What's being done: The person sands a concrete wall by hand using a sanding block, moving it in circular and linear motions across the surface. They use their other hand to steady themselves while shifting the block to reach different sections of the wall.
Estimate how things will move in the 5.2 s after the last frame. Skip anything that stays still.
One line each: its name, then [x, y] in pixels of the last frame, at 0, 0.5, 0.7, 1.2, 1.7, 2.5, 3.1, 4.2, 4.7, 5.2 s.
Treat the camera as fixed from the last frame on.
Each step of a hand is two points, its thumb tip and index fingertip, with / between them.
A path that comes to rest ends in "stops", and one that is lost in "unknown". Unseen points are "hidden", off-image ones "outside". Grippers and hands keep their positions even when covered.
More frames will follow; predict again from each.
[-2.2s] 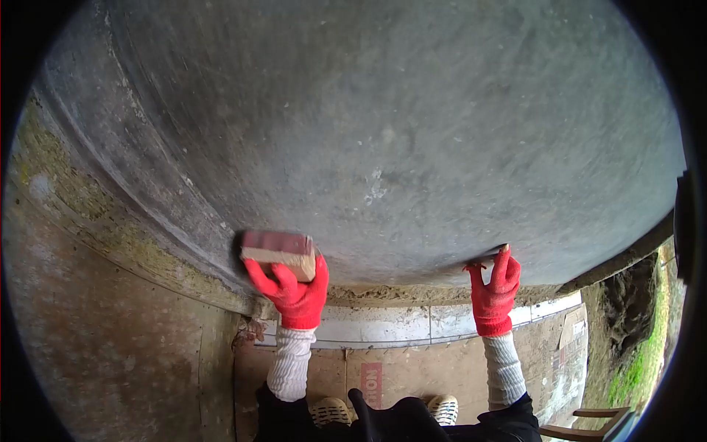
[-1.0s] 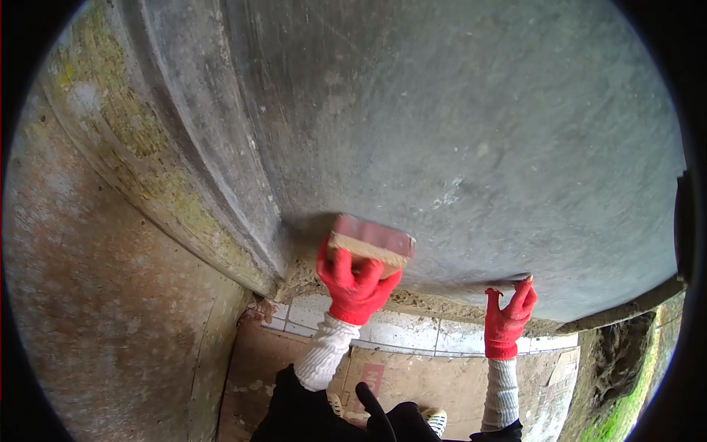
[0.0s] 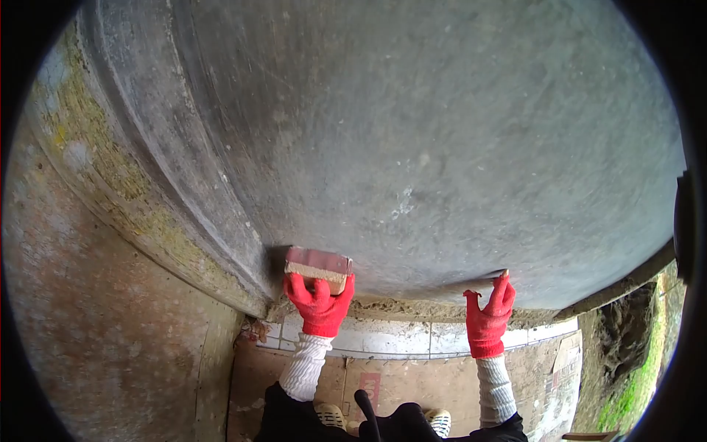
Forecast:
wooden sanding block with maroon sandpaper: [318, 267] [317, 268] [366, 255] [358, 273] [430, 269] [466, 289] [583, 287] [593, 296] [598, 292] [597, 289]
left hand: [345, 271]/[316, 268] [347, 271]/[316, 268] [382, 275]/[374, 269] [373, 281]/[364, 278] [436, 306]/[435, 287] [355, 269]/[313, 255] [412, 305]/[400, 277] [432, 257]/[449, 252] [444, 259]/[460, 254] [456, 261]/[470, 257]
right hand: [472, 290]/[506, 267] [472, 294]/[505, 270] [472, 293]/[505, 269] [473, 295]/[504, 270] [408, 298]/[447, 286] [455, 296]/[475, 283] [582, 276]/[599, 293] [580, 292]/[604, 298] [586, 288]/[609, 295] [580, 285]/[606, 295]

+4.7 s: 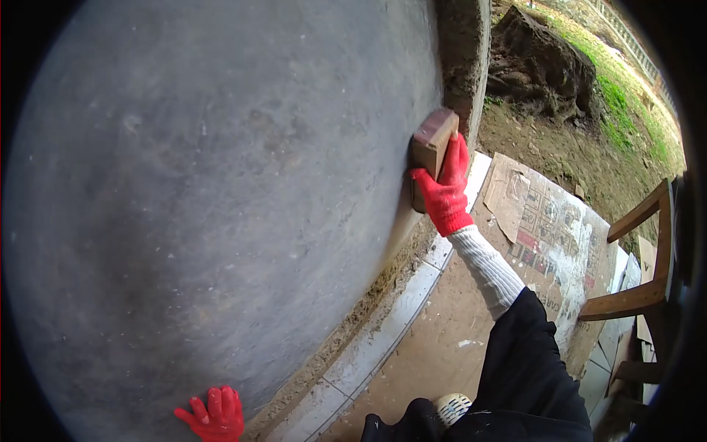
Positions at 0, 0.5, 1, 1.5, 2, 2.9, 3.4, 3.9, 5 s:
wooden sanding block with maroon sandpaper: [434, 148] [418, 161] [421, 185] [413, 203] [379, 217] [339, 256] [338, 292] [329, 315] [265, 355]
left hand: [220, 394]/[215, 389] [222, 392]/[217, 387] [224, 391]/[220, 388] [225, 391]/[222, 387] [226, 391]/[222, 387] [225, 389]/[223, 388] [225, 387]/[223, 389] [227, 392]/[223, 388] [230, 429]/[239, 423]
right hand: [410, 170]/[455, 129] [391, 190]/[442, 147] [398, 204]/[445, 171] [386, 222]/[434, 185] [347, 254]/[409, 200] [322, 290]/[369, 244] [320, 314]/[358, 287] [317, 333]/[343, 308] [266, 371]/[271, 363]

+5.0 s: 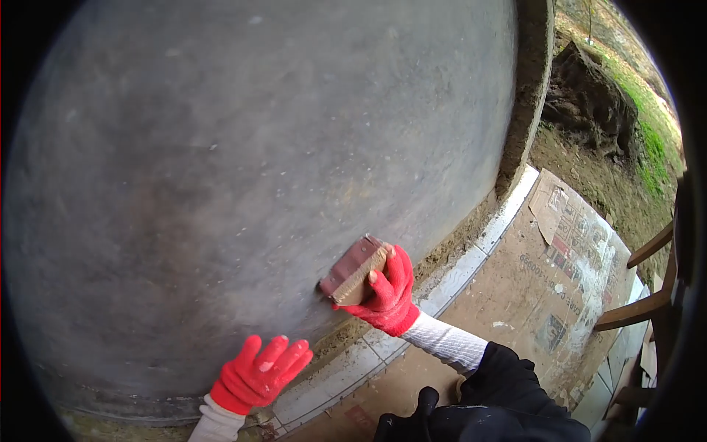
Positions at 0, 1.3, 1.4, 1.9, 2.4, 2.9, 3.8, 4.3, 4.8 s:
wooden sanding block with maroon sandpaper: [353, 271] [344, 285] [327, 281] [325, 306] [317, 320] [284, 336] [254, 348] [258, 355] [260, 364]
left hand: [281, 354]/[297, 347] [231, 407]/[212, 385] [229, 410]/[209, 388] [219, 415]/[199, 394] [220, 416]/[201, 395] [216, 422]/[199, 401] [208, 422]/[191, 405] [228, 406]/[212, 392] [299, 387]/[263, 378]
right hand: [339, 296]/[370, 268] [327, 302]/[360, 282] [310, 300]/[333, 289] [311, 317]/[323, 319] [301, 332]/[318, 329] [275, 351]/[284, 346] [256, 362]/[246, 367] [259, 365]/[247, 370] [261, 375]/[248, 377]

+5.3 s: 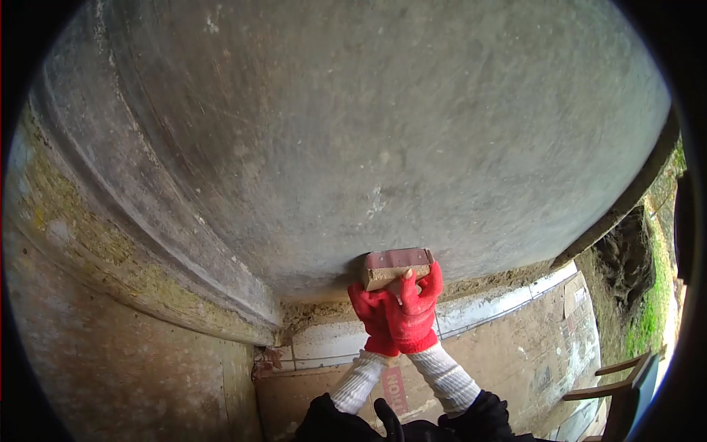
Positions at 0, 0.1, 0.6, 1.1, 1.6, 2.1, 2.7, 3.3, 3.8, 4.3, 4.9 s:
wooden sanding block with maroon sandpaper: [395, 267] [397, 267] [380, 272] [341, 258] [318, 275] [295, 284] [280, 264] [305, 282] [310, 283] [290, 275] [299, 281]
left hand: [359, 292]/[374, 289] [365, 278]/[380, 278] [391, 280]/[355, 273] [362, 266]/[319, 274] [346, 274]/[295, 272] [325, 278]/[278, 291] [320, 264]/[262, 279] [334, 278]/[269, 278] [339, 281]/[283, 280] [329, 274]/[274, 283] [329, 276]/[285, 289]
right hand: [387, 289]/[409, 267] [396, 289]/[415, 263] [513, 205]/[515, 175] [439, 236]/[419, 228] [433, 236]/[422, 232] stops

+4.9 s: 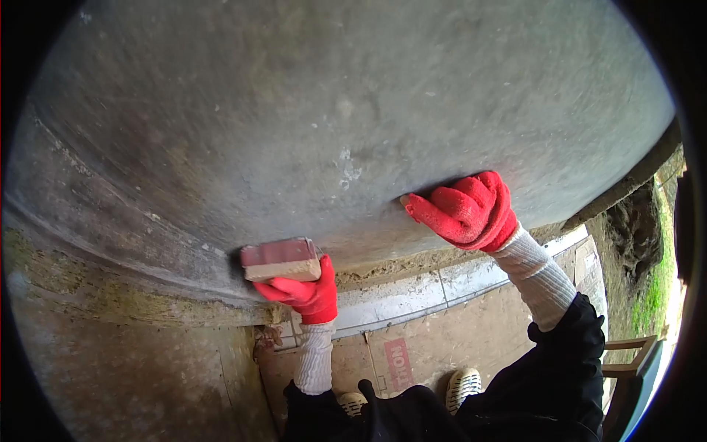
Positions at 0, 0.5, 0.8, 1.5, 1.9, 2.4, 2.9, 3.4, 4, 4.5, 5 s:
wooden sanding block with maroon sandpaper: [281, 261] [290, 266] [293, 267] [274, 252] [284, 252] [310, 255] [330, 259] [339, 259] [331, 251] [329, 259] [314, 264]
left hand: [317, 250]/[262, 275] [328, 256]/[274, 277] [325, 255]/[269, 272] [324, 246]/[246, 263] [340, 243]/[253, 263] [357, 248]/[275, 261] [364, 250]/[292, 259] [380, 255]/[303, 261] [378, 244]/[297, 259] [365, 249]/[295, 261] [351, 255]/[284, 274]
right hand: [425, 201]/[410, 198] [430, 203]/[407, 199] [435, 205]/[404, 197] [437, 211]/[405, 200] [427, 204]/[409, 202] [429, 205]/[409, 201] [433, 208]/[409, 203] [435, 212]/[405, 201] [439, 214]/[405, 201] [436, 210]/[405, 199] [430, 206]/[411, 200]

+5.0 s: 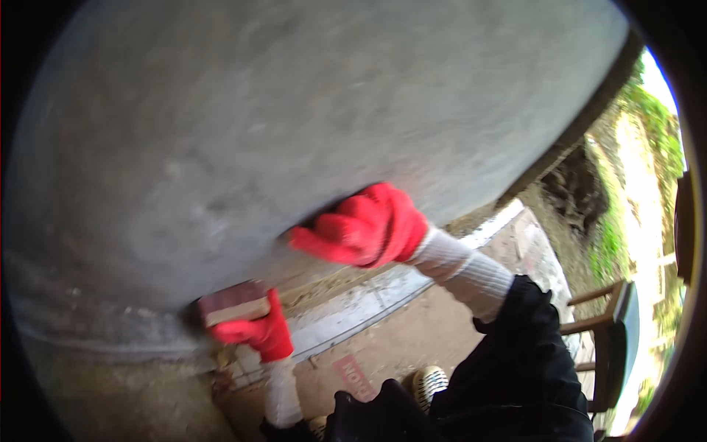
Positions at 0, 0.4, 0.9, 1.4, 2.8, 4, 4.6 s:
wooden sanding block with maroon sandpaper: [234, 305] [218, 307] [195, 306] [199, 300] [224, 305] [211, 301] [197, 303]
left hand: [270, 288]/[207, 321] [255, 284]/[201, 327] [233, 284]/[177, 329] [243, 277]/[181, 324] [262, 285]/[196, 327] [238, 283]/[189, 320] [235, 280]/[171, 324]

